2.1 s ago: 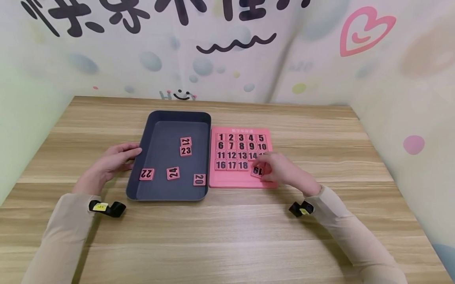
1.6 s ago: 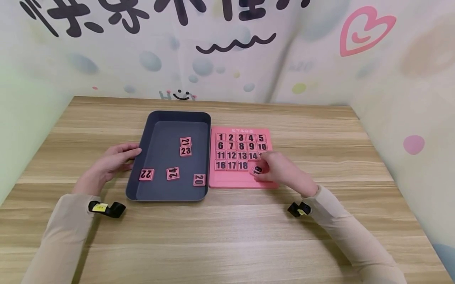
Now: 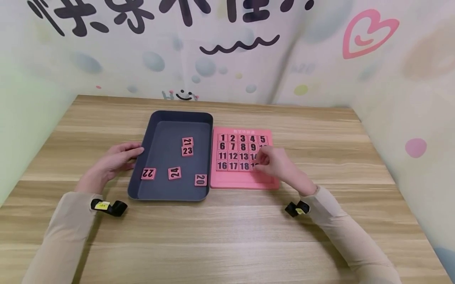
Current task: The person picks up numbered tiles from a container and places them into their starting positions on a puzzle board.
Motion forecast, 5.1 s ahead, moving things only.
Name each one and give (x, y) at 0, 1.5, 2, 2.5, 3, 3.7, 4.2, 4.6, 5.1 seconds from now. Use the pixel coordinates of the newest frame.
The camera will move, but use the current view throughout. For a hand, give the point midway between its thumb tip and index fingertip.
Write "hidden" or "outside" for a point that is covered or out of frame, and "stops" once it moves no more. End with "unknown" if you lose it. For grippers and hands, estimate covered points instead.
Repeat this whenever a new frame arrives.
pink number 20 tile: (200, 180) (197, 178) (188, 170) (187, 169) (194, 165) (238, 164) (257, 168) (264, 171) (261, 169)
right hand: (254, 165) (189, 177) (181, 171) (187, 169) (196, 165) (240, 164) (258, 169) (264, 172) (262, 170)

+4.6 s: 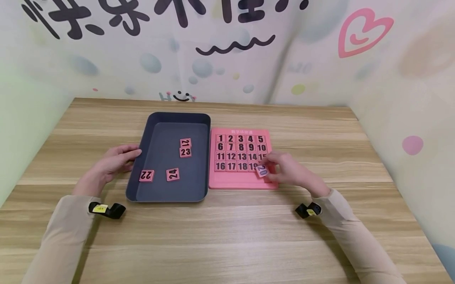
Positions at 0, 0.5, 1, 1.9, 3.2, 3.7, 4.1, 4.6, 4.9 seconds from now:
right hand: (262, 172) (260, 170) (255, 165) (260, 169) (267, 170) (262, 162) (226, 141) (190, 138) (184, 138)

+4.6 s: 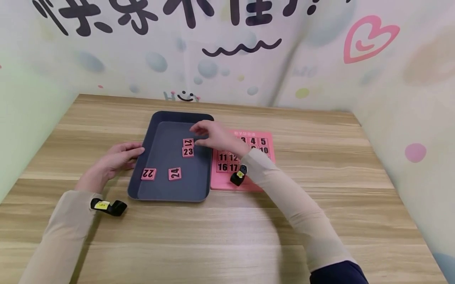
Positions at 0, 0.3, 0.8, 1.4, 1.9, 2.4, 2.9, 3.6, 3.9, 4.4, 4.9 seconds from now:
pink number 21 tile: (188, 143) (188, 143) (187, 142) (189, 139) (217, 143) (233, 159) (232, 164) (229, 164) (223, 175) stops
right hand: (193, 138) (187, 137) (187, 141) (188, 138) (216, 144) (232, 160) (232, 161) (230, 167) (225, 177) stops

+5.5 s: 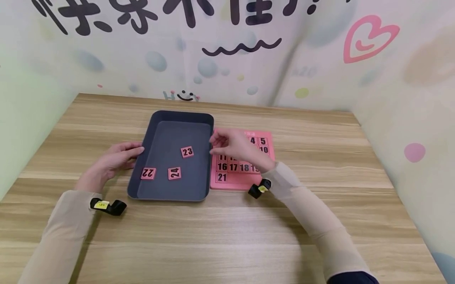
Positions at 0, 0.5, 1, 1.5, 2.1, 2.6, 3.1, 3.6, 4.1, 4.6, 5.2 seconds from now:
pink number 22 tile: (148, 174) (148, 174) (148, 174) (148, 174) (148, 173) (153, 171) (174, 157) (207, 155) (230, 163) (234, 164) (235, 164)
right hand: (210, 149) (180, 153) (159, 152) (147, 160) (147, 172) (153, 171) (174, 159) (207, 157) (229, 164) (230, 166) (233, 163)

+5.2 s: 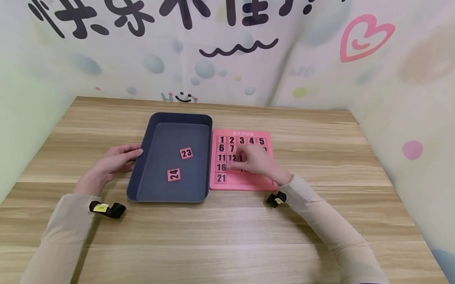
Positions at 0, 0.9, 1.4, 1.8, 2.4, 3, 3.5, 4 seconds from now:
pink number 22 tile: (234, 165) (234, 168) (234, 175) stops
right hand: (232, 164) (234, 169) (235, 178) (235, 179) (219, 165) (184, 148) (182, 150) (184, 152)

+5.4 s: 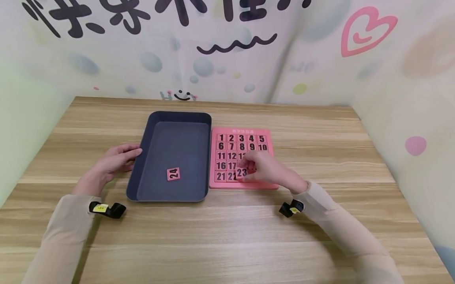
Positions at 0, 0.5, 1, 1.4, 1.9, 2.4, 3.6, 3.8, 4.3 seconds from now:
pink number 24 tile: (173, 174) (173, 174) (173, 174) (173, 174) (173, 174) (173, 174) (189, 166) (202, 164) (236, 162)
right hand: (241, 174) (245, 178) (241, 176) (210, 160) (177, 166) (171, 173) (190, 167) (202, 164) (235, 165)

